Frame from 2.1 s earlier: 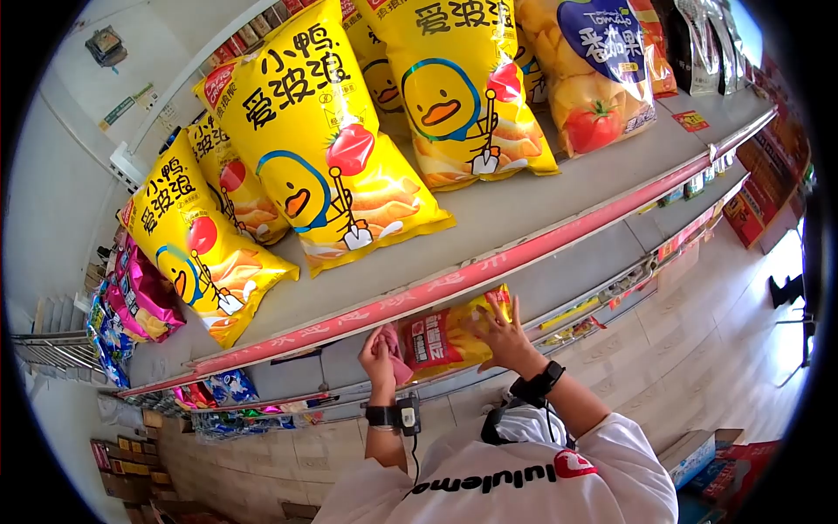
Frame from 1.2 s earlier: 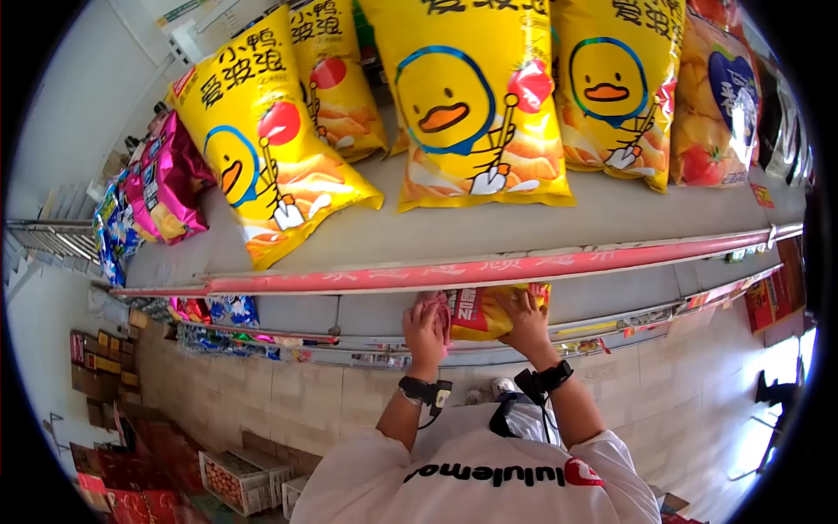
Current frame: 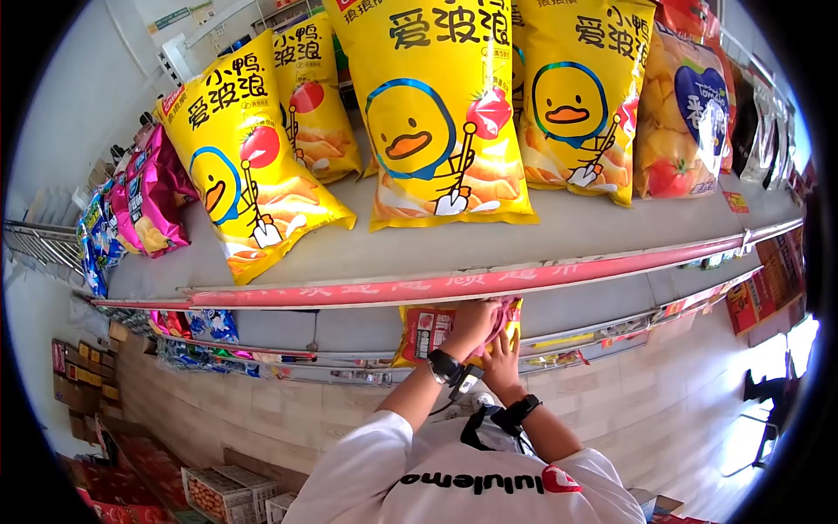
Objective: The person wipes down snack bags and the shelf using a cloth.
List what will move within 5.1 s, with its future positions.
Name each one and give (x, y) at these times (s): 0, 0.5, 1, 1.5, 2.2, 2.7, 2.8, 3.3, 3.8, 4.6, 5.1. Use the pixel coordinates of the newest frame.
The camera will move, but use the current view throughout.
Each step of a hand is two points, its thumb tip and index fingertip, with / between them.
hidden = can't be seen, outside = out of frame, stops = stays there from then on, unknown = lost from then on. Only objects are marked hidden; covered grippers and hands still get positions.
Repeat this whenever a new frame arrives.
pink cloth: (495, 321) (433, 333) (384, 333) (383, 356) (392, 360) (406, 355) (407, 354) (398, 341) (497, 320) (491, 319) (430, 328)
yellow snack bag with red label: (453, 333) (462, 333) (457, 331) (463, 340) (456, 344) (470, 339) (471, 339) (467, 330) (453, 326) (451, 329) (466, 327)
left hand: (496, 308)/(499, 301) (433, 304)/(435, 300) (373, 319)/(376, 308) (367, 352)/(370, 342) (380, 356)/(382, 346) (395, 348)/(397, 337) (395, 347)/(399, 336) (391, 331)/(391, 320) (497, 316)/(504, 304) (497, 328)/(504, 318) (424, 311)/(425, 301)
right hand: (481, 360)/(476, 341) (478, 359)/(466, 335) (483, 350)/(478, 319) (476, 348)/(469, 332) (495, 346)/(480, 336) (510, 350)/(511, 335) (507, 348)/(504, 338) (504, 316)/(515, 305) (477, 346)/(493, 302) (480, 342)/(499, 302) (480, 332)/(497, 301)

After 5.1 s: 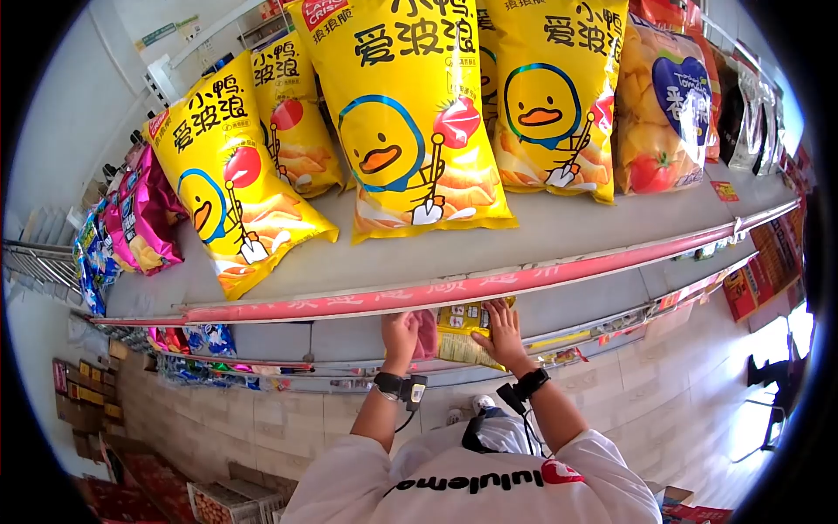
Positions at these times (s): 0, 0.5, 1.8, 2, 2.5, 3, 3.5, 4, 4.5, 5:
pink cloth: (422, 334) (476, 332) (382, 341) (369, 356) (403, 364) (378, 372) (349, 393) (344, 399) (345, 401) (344, 412)
yellow snack bag with red label: (458, 331) (443, 332) (448, 334) (449, 336) (447, 346) (478, 300) (464, 288) (459, 288) stops
left hand: (415, 318)/(416, 308) (477, 351)/(481, 339) (377, 345)/(377, 333) (362, 358)/(361, 348) (400, 360)/(401, 350) (368, 374)/(367, 363) (339, 396)/(335, 386) (335, 397)/(331, 387) (335, 400)/(331, 391) (332, 408)/(328, 398)
right hand: (472, 335)/(488, 304) (482, 337)/(495, 305) (479, 353)/(493, 321) (497, 350)/(514, 334) (481, 383)/(474, 380) (529, 277)/(523, 284) (478, 214)/(475, 214) (460, 207)/(462, 205) (452, 209)/(456, 204) (453, 220)/(460, 212)

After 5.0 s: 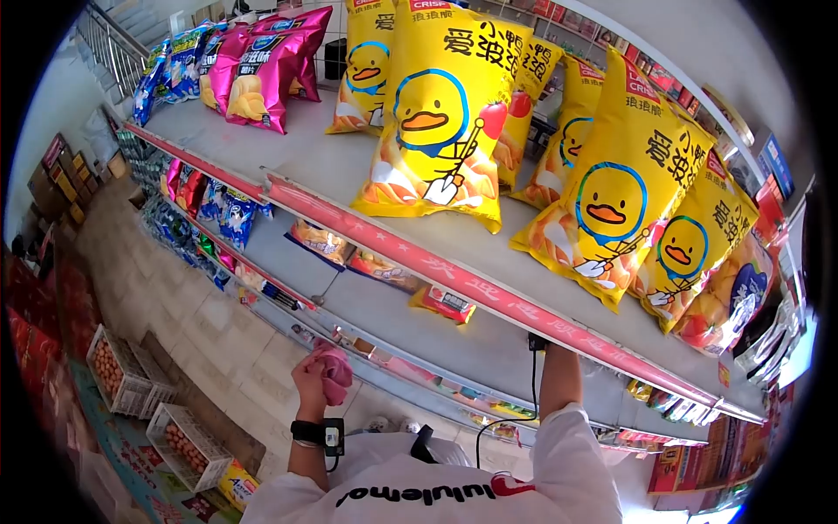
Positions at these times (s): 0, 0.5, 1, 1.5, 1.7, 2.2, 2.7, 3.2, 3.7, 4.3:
pink cloth: (333, 372) (338, 372) (377, 346) (347, 366) (338, 379) (347, 374) (346, 362) (449, 345) (402, 313) (404, 316)
yellow snack bag with red label: (498, 326) (497, 325) (507, 297) (508, 290) (508, 290) (508, 290) hidden hidden hidden hidden
yellow snack bag with red label: (444, 304) (444, 304) (444, 304) (444, 304) (430, 286) (425, 294) (454, 336) (449, 345) (469, 348) (469, 342)
left hand: (323, 362)/(325, 351) (331, 359)/(331, 349) (377, 338)/(379, 330) (343, 365)/(346, 356) (337, 371)/(337, 361) (338, 360)/(341, 353) (339, 350)/(342, 340) (477, 353)/(493, 345) (446, 310)/(447, 302) (426, 292)/(432, 283)
right hand: (535, 271)/(541, 268) (539, 280)/(547, 276) (525, 291)/(541, 280) (473, 304)/(488, 291) (453, 312)/(461, 298) (453, 315)/(462, 302) (483, 352)/(493, 330) (446, 365)/(473, 332) (449, 365)/(484, 331) (447, 367)/(481, 331)

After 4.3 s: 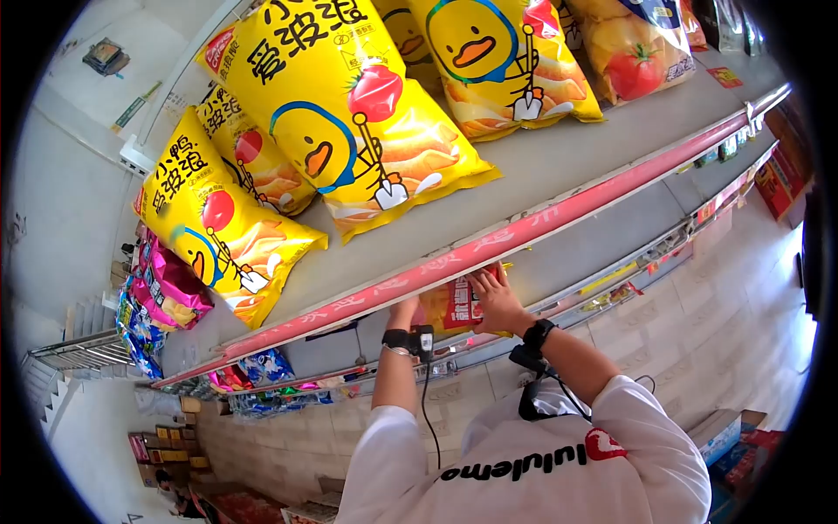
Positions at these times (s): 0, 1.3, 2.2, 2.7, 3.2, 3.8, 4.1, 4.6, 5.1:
pink cloth: (418, 316) (453, 318) (502, 301) (510, 291) (489, 295) (500, 283) (508, 296) (533, 297) (558, 271)
left hand: (414, 283)/(412, 273) (430, 297)/(428, 293) (457, 299)/(438, 284) (463, 297)/(443, 279) (459, 295)/(444, 283) (458, 287)/(441, 276) (459, 294)/(444, 282) (462, 297)/(447, 281) (458, 319)/(447, 284)
right hand: (474, 327)/(470, 275) (457, 327)/(442, 281) (504, 303)/(493, 265) (513, 297)/(499, 284) (491, 293)/(479, 278) (497, 281)/(493, 266) (513, 302)/(504, 288) (535, 305)/(530, 296) (567, 265)/(562, 249)

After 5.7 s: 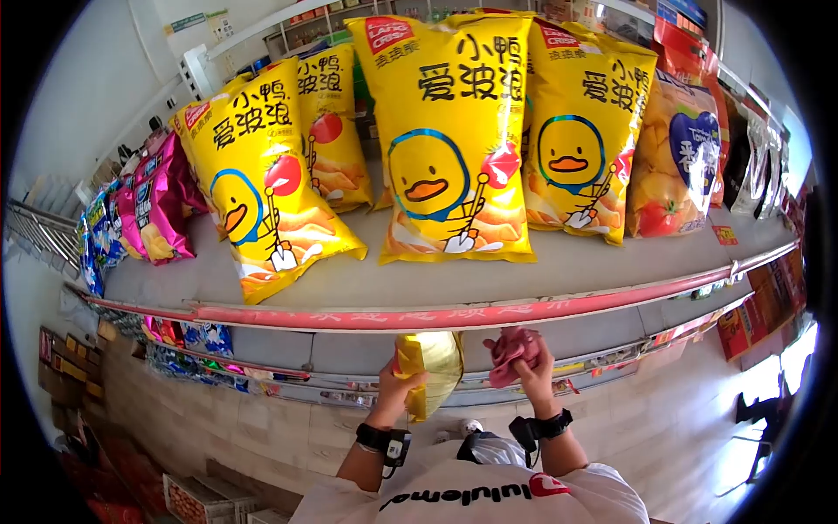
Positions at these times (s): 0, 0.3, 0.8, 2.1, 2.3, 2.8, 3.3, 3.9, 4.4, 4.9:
pink cloth: (512, 354) (464, 365) (451, 366) (441, 357) (469, 351) (413, 359) (455, 347) (462, 344) (423, 362) (425, 365)
yellow snack bag with red label: (429, 368) (432, 371) (410, 370) (425, 368) (424, 367) (435, 358) (422, 366) (425, 365) (429, 364) (405, 382)
left hand: (426, 373)/(416, 354) (422, 360)/(433, 356) (396, 402)/(404, 385) (418, 378)/(408, 368) (415, 372)/(407, 363) (411, 373)/(402, 359) (411, 369)/(405, 359) (412, 369)/(405, 358) (408, 370)/(409, 361) (398, 365)/(408, 360)
right hand: (516, 360)/(519, 336) (470, 375)/(464, 349) (445, 369)/(455, 347) (435, 383)/(427, 358) (463, 360)/(461, 339) (406, 385)/(393, 368) (435, 336)/(435, 331) (451, 326)/(451, 323) (428, 382)/(419, 373) (433, 380)/(429, 370)

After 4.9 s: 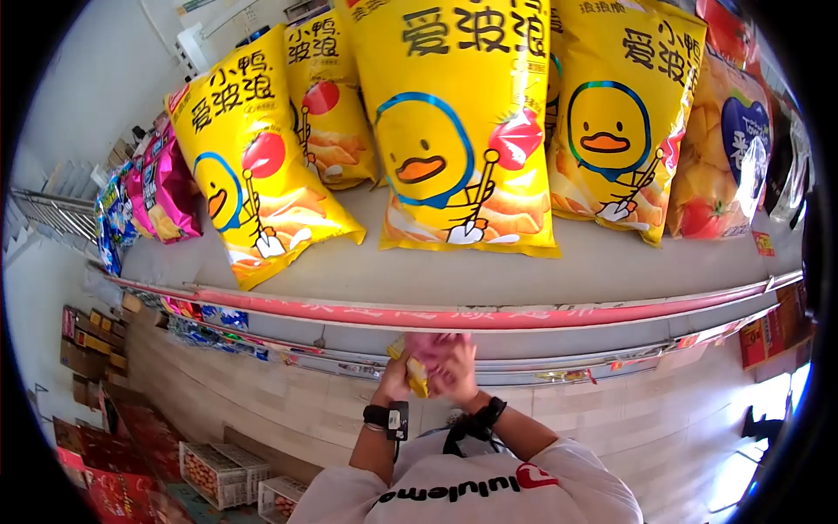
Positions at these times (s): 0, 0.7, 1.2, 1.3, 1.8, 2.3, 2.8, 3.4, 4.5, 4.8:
pink cloth: (435, 352) (497, 347) (524, 350) (532, 351) (568, 350) (563, 350) (474, 361) (425, 414) (353, 343) (355, 335)
orange and blue tomato snack bag: hidden hidden hidden hidden hidden hidden (351, 301) (344, 302) (329, 341) (319, 342)
left hand: (409, 349)/(420, 344) (380, 362)/(389, 355) (372, 293)/(383, 289) (375, 284)/(386, 274) (422, 229)/(425, 222) (375, 287)/(377, 280) (324, 289)/(325, 284) (338, 281)/(338, 273) (323, 331)/(327, 301) (302, 355)/(299, 345)
right hand: (443, 369)/(439, 358) (499, 328)/(500, 328) (532, 347)/(534, 331) (539, 348)/(541, 332) (575, 350)/(579, 337) (572, 353)/(574, 339) (485, 365)/(487, 357) (428, 423)/(436, 410) (359, 352)/(359, 330) (358, 331)/(358, 313)

